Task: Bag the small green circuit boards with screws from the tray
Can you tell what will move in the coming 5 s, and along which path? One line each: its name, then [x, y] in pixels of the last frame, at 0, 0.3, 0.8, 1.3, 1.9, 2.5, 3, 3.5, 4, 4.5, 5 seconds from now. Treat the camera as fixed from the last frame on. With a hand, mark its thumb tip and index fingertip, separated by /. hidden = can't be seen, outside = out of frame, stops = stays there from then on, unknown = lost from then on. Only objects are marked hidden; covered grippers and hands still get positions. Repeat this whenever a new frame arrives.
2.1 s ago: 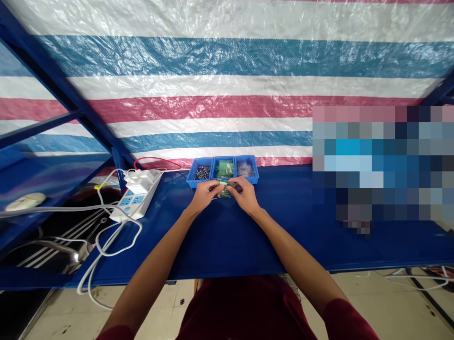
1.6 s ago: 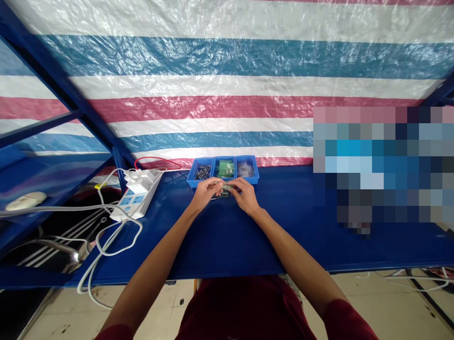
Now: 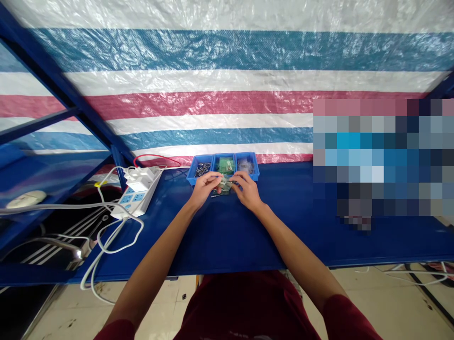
green circuit board in clear bag: [226, 182] [226, 182] [227, 181] [223, 179] [225, 180] [227, 167] stops
left hand: [221, 179]/[222, 178] [226, 184]/[223, 183] [222, 180]/[225, 179] [221, 179]/[217, 173] [222, 179]/[219, 179] [225, 169]/[227, 171] [221, 183]/[219, 186] [225, 192]/[223, 189] [226, 190]/[227, 185] [223, 184]/[222, 184] [222, 185]/[222, 186]
right hand: [232, 184]/[227, 182] [230, 183]/[230, 177] [232, 182]/[230, 181] [236, 184]/[230, 171] [232, 179]/[230, 180] [237, 177]/[232, 179] [235, 189]/[237, 185] [236, 192]/[235, 192] [234, 184]/[231, 187] [227, 185]/[227, 184] [228, 186]/[226, 189]

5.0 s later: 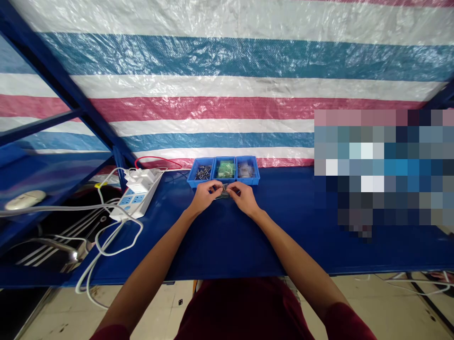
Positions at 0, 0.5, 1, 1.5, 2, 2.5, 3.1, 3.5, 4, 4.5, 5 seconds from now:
small clear plastic bag: [225, 189] [224, 189] [225, 185] [226, 184] [228, 186] [225, 185] [242, 177] [245, 171] stops
small dark screw: hidden hidden hidden hidden hidden hidden hidden [215, 197] [226, 188] stops
left hand: [222, 189]/[223, 189] [222, 184]/[219, 191] [221, 182]/[226, 188] [226, 188]/[220, 180] [226, 188]/[224, 190] [222, 184]/[222, 181] [217, 199]/[218, 196] [215, 199]/[216, 201] [222, 189]/[224, 192] [223, 186]/[223, 190] [224, 187]/[222, 194]
right hand: [229, 190]/[227, 192] [233, 190]/[224, 184] [231, 187]/[228, 188] [234, 189]/[226, 182] [233, 187]/[228, 182] [230, 186]/[228, 189] [239, 182]/[239, 172] [236, 185]/[232, 180] [231, 188]/[229, 190] [231, 185]/[232, 191] [232, 184]/[231, 190]

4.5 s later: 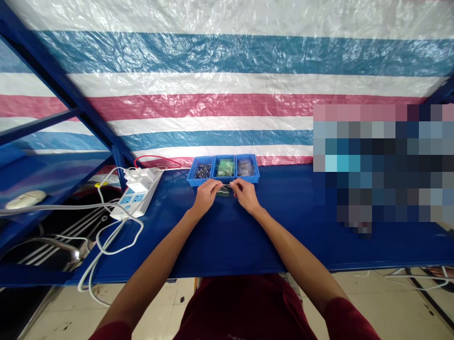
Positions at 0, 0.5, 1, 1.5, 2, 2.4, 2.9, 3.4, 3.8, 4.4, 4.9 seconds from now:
left hand: [223, 184]/[223, 188] [223, 186]/[222, 192] [223, 186]/[220, 195] [223, 187]/[224, 186] [222, 184]/[218, 196] [224, 185]/[222, 192] [222, 183]/[222, 188] [221, 182]/[217, 194] [223, 184]/[225, 184] [224, 185]/[224, 188] [223, 184]/[225, 183]

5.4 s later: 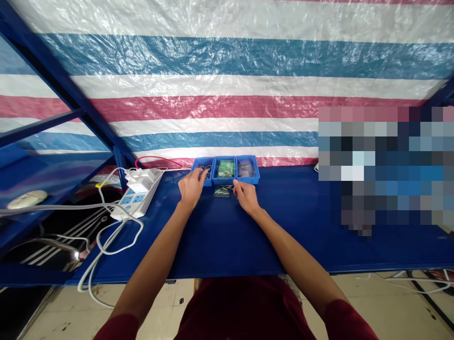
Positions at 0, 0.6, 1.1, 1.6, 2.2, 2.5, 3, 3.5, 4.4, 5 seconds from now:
green circuit board in clear bag: [222, 193] [224, 193] [221, 188] [222, 185] [224, 184] [226, 186] [224, 185] [226, 186] [228, 188] [225, 183]
left hand: [205, 171]/[202, 173] [219, 195]/[222, 194] [223, 189]/[224, 189] [226, 187]/[222, 182] [224, 186]/[224, 176] [228, 190]/[229, 181] [224, 186]/[223, 191] [222, 185]/[224, 185] [226, 188]/[226, 188] [225, 187]/[223, 179]
right hand: [235, 181]/[235, 196] [232, 183]/[233, 196] [228, 188]/[228, 191] [228, 188]/[230, 194] [234, 187]/[228, 179] [233, 184]/[231, 186] [229, 186]/[229, 189] [230, 185]/[231, 189] [232, 184]/[229, 186] [230, 186]/[230, 190]

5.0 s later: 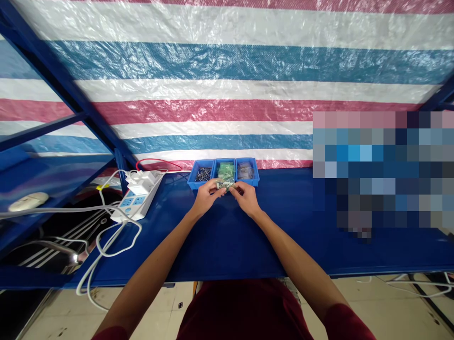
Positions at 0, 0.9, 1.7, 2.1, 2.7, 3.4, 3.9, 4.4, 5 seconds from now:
green circuit board in clear bag: [225, 185] [225, 188] [226, 186] [225, 184] [224, 167] [227, 170] stops
left hand: [225, 189]/[223, 182] [226, 191]/[224, 191] [225, 189]/[222, 189] [222, 186]/[220, 182] [224, 166]/[222, 162] [226, 166]/[230, 166] [224, 173]/[230, 172] [226, 191]/[228, 188] [227, 194]/[230, 192]
right hand: [230, 188]/[230, 192] [229, 187]/[232, 194] [231, 186]/[231, 191] [234, 187]/[229, 178] [239, 184]/[233, 182] [238, 186]/[232, 184] [240, 190]/[238, 188] [238, 191]/[236, 188] [237, 193]/[233, 191]

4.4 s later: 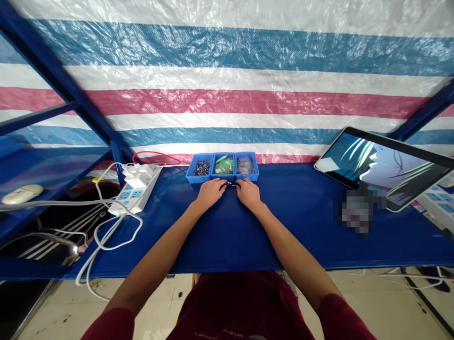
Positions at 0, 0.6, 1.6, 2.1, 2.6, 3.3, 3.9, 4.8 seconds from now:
bunch of loose dark screws: [231, 184] [231, 187] [228, 192] stops
small dark screw: hidden hidden hidden hidden [234, 189] [228, 184] stops
left hand: [225, 186]/[228, 182] [226, 189]/[229, 187] [227, 194]/[223, 188] [230, 198]/[227, 187] [228, 199]/[227, 188] [223, 186]/[226, 185] stops

